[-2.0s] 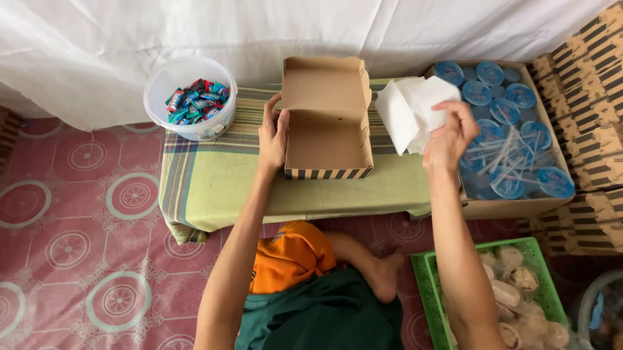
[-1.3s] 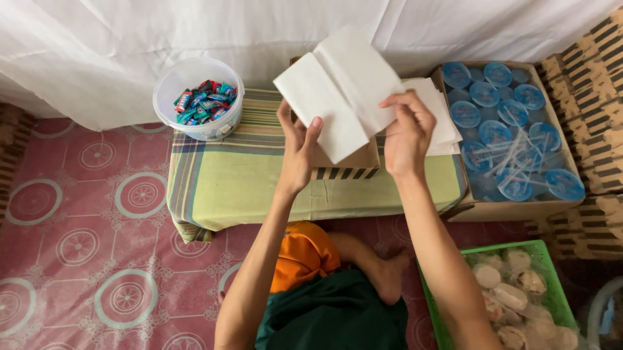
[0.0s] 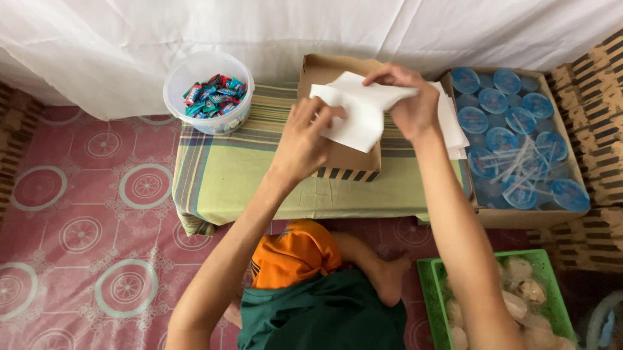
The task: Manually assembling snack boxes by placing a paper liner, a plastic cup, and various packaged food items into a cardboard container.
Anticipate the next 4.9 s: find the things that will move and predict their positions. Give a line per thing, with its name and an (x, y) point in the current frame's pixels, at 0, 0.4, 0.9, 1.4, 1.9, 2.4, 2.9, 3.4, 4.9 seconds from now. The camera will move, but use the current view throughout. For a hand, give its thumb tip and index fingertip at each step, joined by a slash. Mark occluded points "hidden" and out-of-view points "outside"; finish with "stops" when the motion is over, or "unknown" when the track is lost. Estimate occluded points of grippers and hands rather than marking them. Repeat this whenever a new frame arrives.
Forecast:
white paper liner: (358, 109) (341, 127) (330, 136) (330, 141) (335, 137) (337, 137) (336, 137) (335, 143) (341, 154)
left hand: (322, 137)/(343, 117) (330, 158)/(342, 142) (364, 169)/(353, 156) (307, 130)/(302, 118) (299, 133)/(299, 117) (299, 133)/(299, 117) (299, 133)/(300, 116) (301, 133)/(301, 108) (303, 157)/(306, 120)
right hand: (399, 71)/(368, 81) (356, 115)/(332, 90) (346, 121)/(332, 113) (340, 119)/(326, 112) (317, 151)/(311, 131) (308, 148)/(311, 129) (323, 149)/(316, 128) (330, 163)/(333, 161) (401, 126)/(394, 129)

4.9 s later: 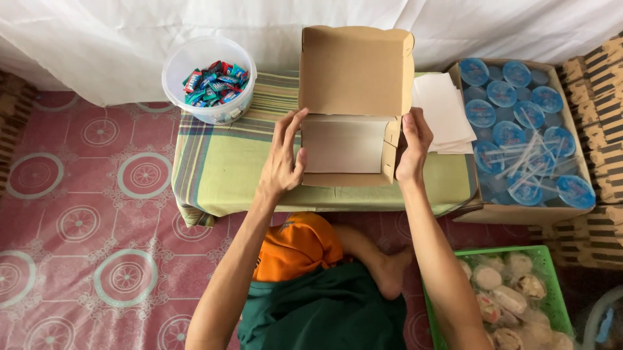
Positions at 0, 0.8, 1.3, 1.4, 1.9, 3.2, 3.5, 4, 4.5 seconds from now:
white paper liner: (343, 146) (353, 137) stops
water cup with blue lid: (525, 189) (525, 189) (525, 189) (525, 189) (525, 189) (525, 189) (525, 189) (534, 179) (611, 159)
bunch of wrapped straws: (528, 160) (528, 160) (528, 160) (528, 160) (528, 160) (533, 132) (523, 126) stops
left hand: (303, 149)/(306, 110) (305, 131)/(310, 100) (307, 132)/(313, 100) (309, 133)/(315, 99) (310, 130)/(311, 99) stops
right hand: (406, 117)/(398, 119) (410, 126)/(409, 112) (519, 171)/(526, 162) (531, 174)/(543, 168) (573, 198)/(582, 185) (518, 151)/(545, 132) (532, 155)/(560, 131) (520, 195)/(539, 154) outside

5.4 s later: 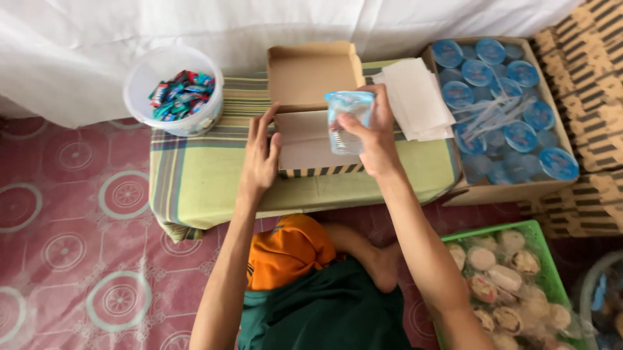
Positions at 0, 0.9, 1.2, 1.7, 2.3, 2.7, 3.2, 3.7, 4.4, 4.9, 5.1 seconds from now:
water cup with blue lid: (349, 122) (289, 143) stops
single wrapped straw: hidden hidden hidden hidden (510, 105) (518, 104) (500, 92) (379, 87) (310, 120) (302, 112) (308, 114)
left hand: (278, 134)/(278, 104) (274, 133)/(282, 123) (274, 132)/(284, 122) (273, 134)/(283, 122) (273, 135)/(282, 126) (276, 133)/(284, 124) (277, 132)/(285, 124) (276, 135)/(282, 125) (272, 133)/(282, 113) (271, 134)/(282, 112) (272, 134)/(283, 117)
right hand: (335, 115)/(355, 93) (282, 148)/(290, 124) (281, 142)/(292, 125) (372, 114)/(373, 101) (475, 115)/(518, 104) (481, 125)/(507, 117) (487, 120)/(497, 114) (385, 112)/(388, 106) (332, 118)/(333, 118) (336, 111)/(330, 114) (339, 119)/(335, 116)

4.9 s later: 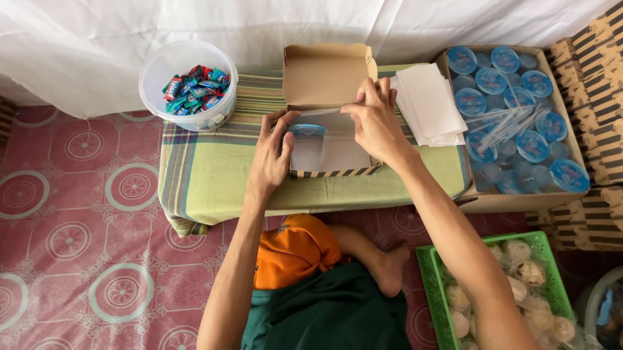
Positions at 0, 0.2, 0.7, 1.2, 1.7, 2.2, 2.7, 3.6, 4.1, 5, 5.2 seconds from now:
pale bun in clear wrapper: (459, 262) (459, 262) (459, 262) (461, 260) (481, 254) (440, 167) (364, 143) (352, 146) (366, 134) (352, 146) (361, 143)
left hand: (290, 133)/(301, 111) (291, 133)/(302, 116) (299, 134)/(303, 120) (304, 133)/(308, 121) (300, 131)/(306, 117) (344, 141)/(343, 119) (356, 145)/(341, 126) (328, 126)/(330, 127) (364, 116)/(362, 105) (331, 124)/(338, 124) (352, 136)/(343, 113)
right hand: (353, 113)/(347, 116) (357, 122)/(353, 118) (490, 194)/(488, 203) (456, 282)/(461, 249) (496, 258)/(505, 254) (448, 180)/(471, 155) (396, 135)/(382, 117) (384, 133)/(385, 145) (354, 146)/(372, 106) (370, 128)/(378, 141) (380, 118)/(386, 132)

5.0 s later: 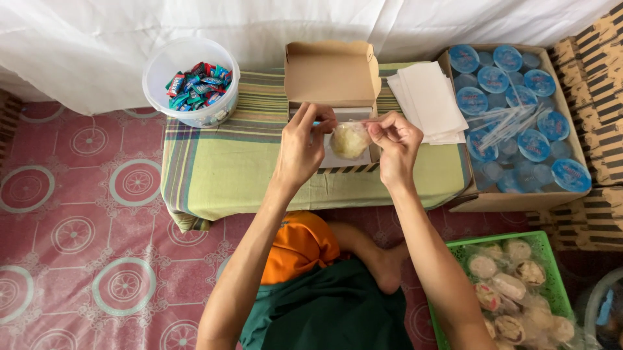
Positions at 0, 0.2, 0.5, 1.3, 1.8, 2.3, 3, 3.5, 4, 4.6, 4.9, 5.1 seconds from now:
pale bun in clear wrapper: (349, 140) (358, 138) (351, 127) (352, 131) (368, 110) (343, 149) (345, 153) stops
left hand: (328, 118)/(335, 118) (349, 130)/(340, 107) (357, 144)/(338, 104) (327, 122)/(323, 124) (314, 119)/(309, 111) (322, 143)/(321, 132) (329, 151)/(321, 150) (324, 149)/(320, 148) (310, 148)/(307, 142) (310, 147)/(309, 141) (314, 149)/(310, 145) (317, 149)/(314, 142)
right hand: (368, 122)/(375, 136) (378, 112)/(384, 127) (370, 109)/(378, 99) (379, 116)/(377, 124) (359, 123)/(393, 80) (346, 159)/(335, 142) (359, 144)/(351, 135) (434, 127)/(434, 126) (586, 194)/(588, 195) (579, 295)/(603, 298) (568, 295)/(575, 297) (566, 279)/(575, 283)

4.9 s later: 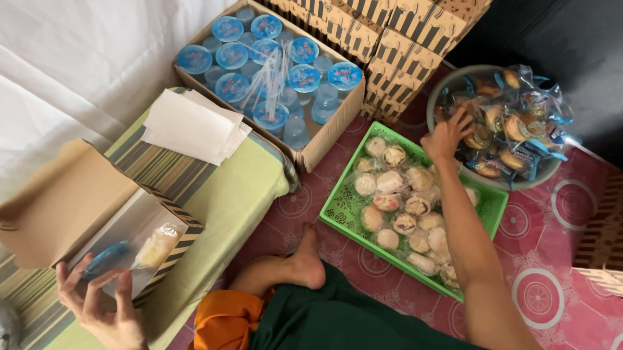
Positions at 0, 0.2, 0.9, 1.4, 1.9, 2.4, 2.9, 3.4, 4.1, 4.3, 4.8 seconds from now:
green plastic basket of buns: (412, 208) (412, 208) (399, 198) (389, 199) stops
blue Susu Vanila bread packet: hidden hidden hidden hidden (457, 109) (399, 118) (237, 173) (226, 183) (228, 181) (226, 182) (229, 190)
right hand: (429, 142)/(432, 139) (417, 135)/(423, 132) (315, 173)/(338, 143) (370, 132)/(366, 133) (431, 135)/(444, 114) (431, 108)/(436, 85) (256, 156)/(255, 142) (224, 206)/(201, 182) (221, 203)/(200, 175) (216, 205)/(198, 176) (241, 205)/(224, 141)

